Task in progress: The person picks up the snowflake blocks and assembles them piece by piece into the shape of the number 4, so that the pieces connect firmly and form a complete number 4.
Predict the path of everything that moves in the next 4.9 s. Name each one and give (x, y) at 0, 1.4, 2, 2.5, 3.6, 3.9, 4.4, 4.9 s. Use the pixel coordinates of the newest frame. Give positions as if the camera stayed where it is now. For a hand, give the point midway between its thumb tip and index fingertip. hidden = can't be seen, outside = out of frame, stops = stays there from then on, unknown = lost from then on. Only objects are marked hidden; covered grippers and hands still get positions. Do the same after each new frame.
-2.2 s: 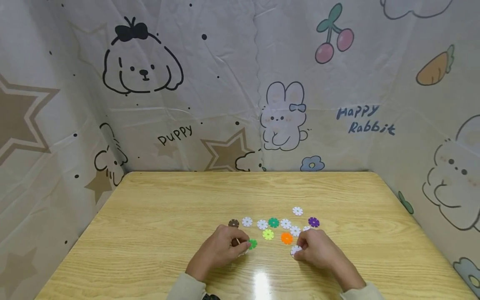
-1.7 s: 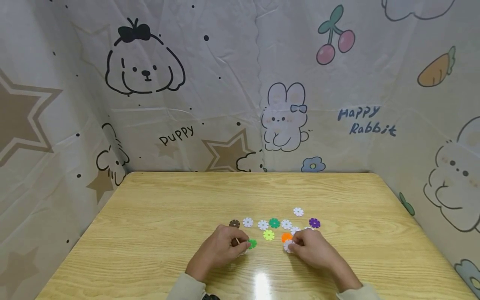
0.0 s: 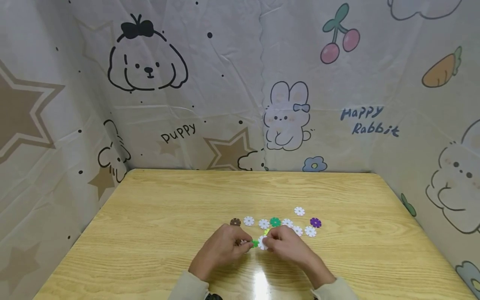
multicolored snowflake block assembly: (254, 243) (250, 241) (242, 243) (232, 242) (218, 242) (215, 243) stops
white snowflake block: (263, 242) (258, 240) (251, 240) (242, 239) (227, 239) (224, 239) stops
left hand: (252, 242) (252, 239) (253, 241) (244, 238) (229, 237) (226, 237) stops
right hand: (264, 242) (261, 240) (251, 241) (248, 235) (238, 222) (235, 222) stops

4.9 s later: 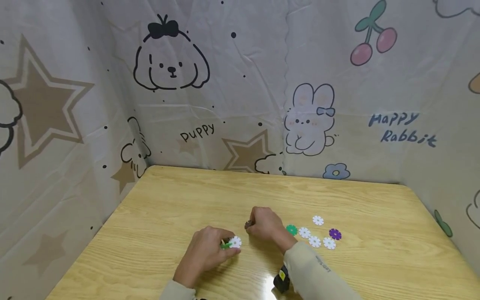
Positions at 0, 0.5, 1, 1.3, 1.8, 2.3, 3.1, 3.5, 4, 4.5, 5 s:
multicolored snowflake block assembly: (227, 245) (229, 244) (235, 243) (239, 243) (243, 243) (244, 244) (246, 244) (243, 242) (243, 235) (249, 229) (252, 228)
white snowflake block: (235, 242) (238, 241) (244, 241) (248, 240) (252, 241) (253, 243) (255, 242) (252, 238) (253, 231) (256, 223) (257, 220)
brown snowflake block: (249, 225) (250, 227) (257, 231) (260, 234) (262, 237) (263, 239) (264, 237) (261, 234) (260, 226) (262, 216) (261, 212)
left hand: (238, 241) (240, 240) (246, 241) (250, 241) (253, 241) (255, 243) (257, 244) (256, 240) (257, 230) (260, 222) (261, 219)
right hand: (249, 225) (252, 229) (259, 230) (260, 233) (262, 237) (262, 238) (261, 238) (258, 234) (260, 233) (253, 244) (252, 247)

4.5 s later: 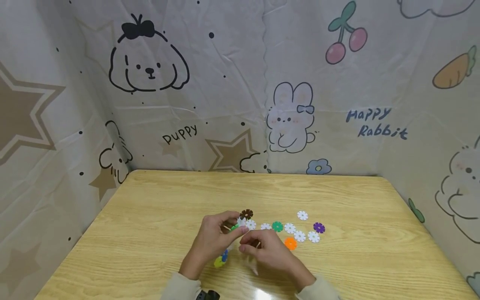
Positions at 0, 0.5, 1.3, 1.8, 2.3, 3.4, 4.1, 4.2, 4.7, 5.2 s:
multicolored snowflake block assembly: (234, 228) (237, 227) (241, 227) (245, 223) (243, 222) (237, 224) (227, 220) (226, 220) (217, 220) (214, 219)
white snowflake block: (241, 222) (242, 219) (245, 217) (247, 213) (243, 213) (235, 215) (225, 211) (224, 211) (214, 210) (211, 210)
brown snowflake block: (246, 215) (245, 211) (247, 208) (248, 204) (243, 204) (235, 206) (223, 203) (221, 203) (212, 202) (208, 201)
left hand: (245, 220) (246, 218) (242, 222) (244, 248) (247, 251) (244, 252) (238, 246) (237, 247) (231, 245) (228, 245)
right hand: (239, 243) (238, 246) (242, 239) (246, 237) (246, 237) (243, 238) (250, 227) stops

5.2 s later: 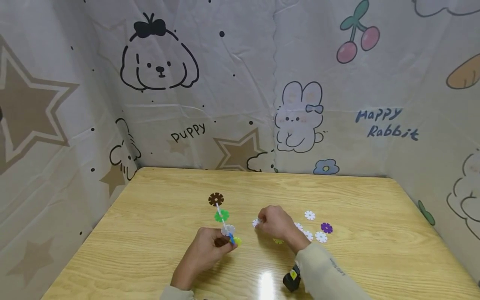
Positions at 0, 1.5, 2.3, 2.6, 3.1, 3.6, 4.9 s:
multicolored snowflake block assembly: (222, 217) (235, 215) (241, 216) (242, 215) (243, 216) stops
white snowflake block: (219, 208) (233, 207) (240, 207) (240, 206) (242, 208) (244, 210) (240, 212)
brown snowflake block: (216, 199) (231, 198) (237, 198) (238, 198) (240, 199) (243, 203) (236, 205)
left hand: (236, 243) (248, 240) stops

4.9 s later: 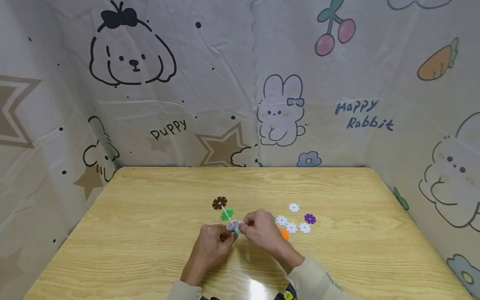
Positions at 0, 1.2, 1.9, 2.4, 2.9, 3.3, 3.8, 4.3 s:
white snowflake block: (223, 209) (226, 209) (227, 210) (234, 206) (223, 213) (219, 214) stops
brown snowflake block: (220, 203) (221, 201) (223, 203) (231, 198) (219, 206) (214, 206) stops
white snowflake block: (239, 227) (239, 229) (240, 230) (242, 229) (241, 231) (238, 233) (240, 236) (239, 238)
left hand: (234, 234) (234, 235) (235, 235) (237, 233) (240, 234) (241, 236) (244, 238) (238, 240)
right hand: (243, 228) (243, 230) (244, 230) (246, 229) (242, 232) (241, 235) (242, 238) (255, 227)

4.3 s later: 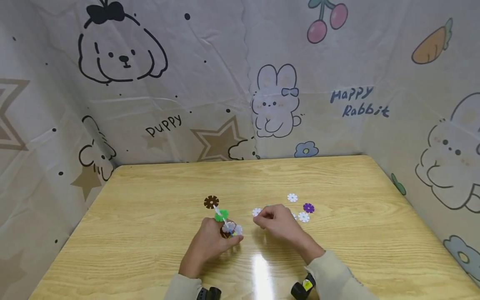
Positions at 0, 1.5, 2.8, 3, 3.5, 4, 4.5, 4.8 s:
multicolored snowflake block assembly: (221, 217) (217, 217) (224, 213) stops
white snowflake block: (217, 210) (212, 210) (220, 207) (222, 207) (224, 206) (225, 206) (224, 206) (221, 206)
brown snowflake block: (211, 202) (207, 203) (214, 199) (216, 200) (218, 198) (220, 198) (219, 198) (216, 198)
white snowflake block: (257, 212) (256, 213) (259, 213) (257, 215) (251, 219) (249, 221) (246, 222) (245, 222)

